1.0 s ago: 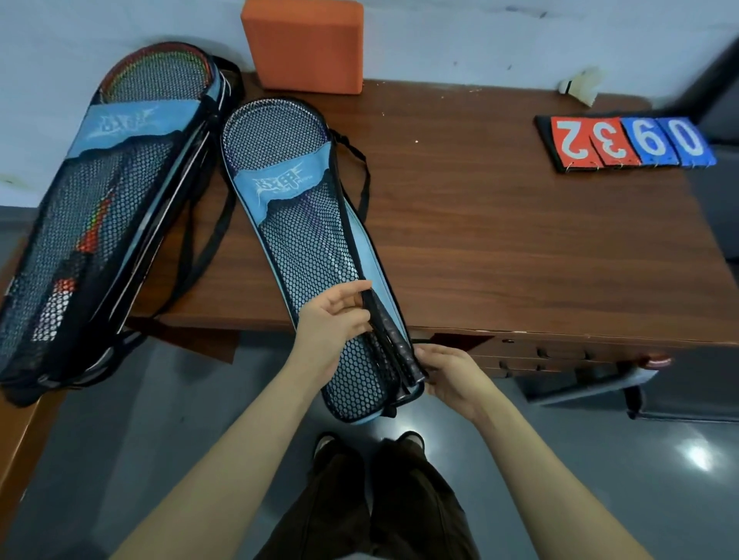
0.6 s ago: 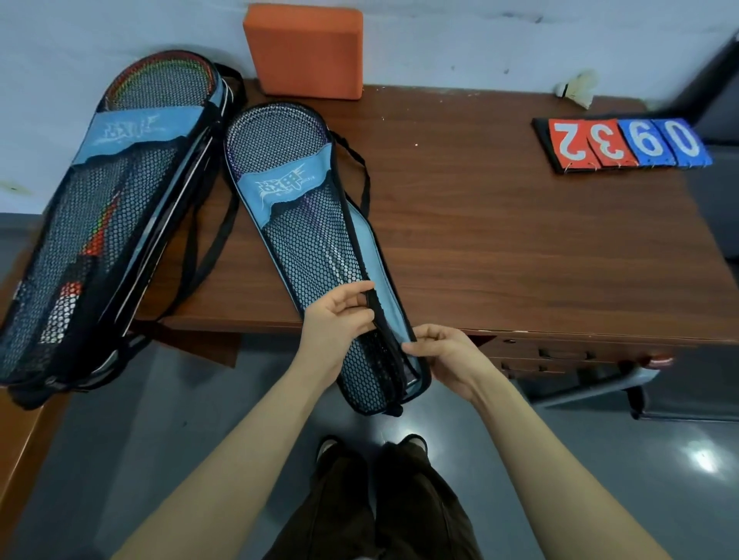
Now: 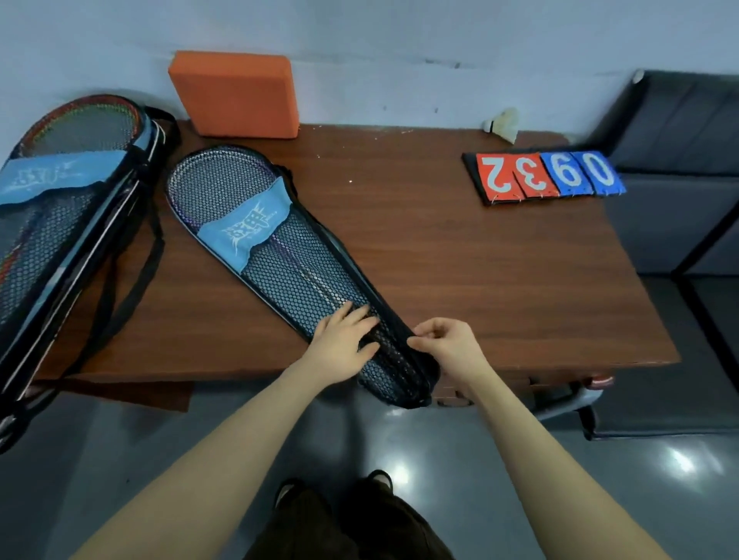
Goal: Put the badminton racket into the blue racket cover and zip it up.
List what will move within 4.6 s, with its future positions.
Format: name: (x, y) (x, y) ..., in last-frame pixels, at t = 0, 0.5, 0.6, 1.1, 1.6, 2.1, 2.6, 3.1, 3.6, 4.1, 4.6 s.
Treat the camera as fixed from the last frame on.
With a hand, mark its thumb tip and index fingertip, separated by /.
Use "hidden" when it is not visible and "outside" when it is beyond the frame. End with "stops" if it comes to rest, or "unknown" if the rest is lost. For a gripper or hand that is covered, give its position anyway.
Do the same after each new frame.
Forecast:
blue mesh racket cover with black-handled rackets: (296, 270) (296, 264) (296, 266) (285, 263) (288, 258) (271, 228) (253, 209) (267, 234) (278, 253) (288, 252) (305, 260)
left hand: (379, 339)/(378, 311) (334, 274)/(324, 252) (312, 251)/(302, 232) (263, 221)/(262, 205) (255, 171)/(261, 162) (254, 160)/(256, 160) (226, 130)/(230, 131) (232, 139)/(233, 138) (274, 181)/(285, 170) (277, 190)/(281, 194) (340, 233)/(341, 236)
right hand: (406, 339)/(413, 338) (381, 287)/(384, 265) (359, 262)/(361, 241) (286, 221)/(288, 206) (285, 178)/(281, 175) (266, 159)/(258, 142) (252, 150)/(243, 139) (286, 174)/(280, 174) (304, 202)/(298, 201) (349, 231)/(343, 232) (356, 241)/(351, 242)

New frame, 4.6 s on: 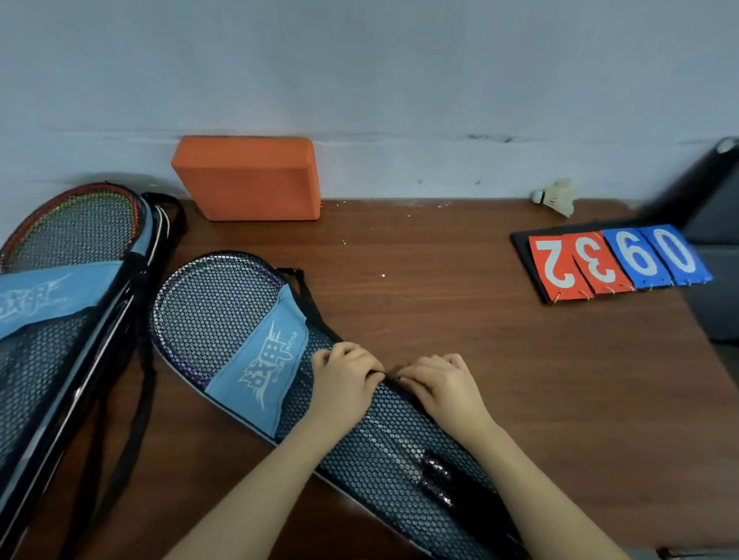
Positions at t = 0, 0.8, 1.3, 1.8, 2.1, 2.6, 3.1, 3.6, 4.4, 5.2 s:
blue mesh racket cover with black-handled rackets: (341, 406) (341, 395) (353, 388) (347, 376) (335, 374) (322, 363) (326, 375) (296, 402) outside outside
left hand: (383, 367)/(384, 366) (469, 418)/(469, 409) (466, 385)/(467, 388) (460, 368)/(451, 352) (370, 385)/(337, 364) (319, 385)/(281, 353) (304, 396)/(271, 356) (251, 391)/(236, 339) outside outside
right hand: (404, 380)/(397, 380) (495, 420)/(484, 419) (570, 460)/(561, 454) (552, 442)/(545, 424) (465, 389)/(463, 359) (372, 341)/(359, 314) (364, 362)/(356, 333) (341, 390)/(331, 358) outside outside/(6, 323)

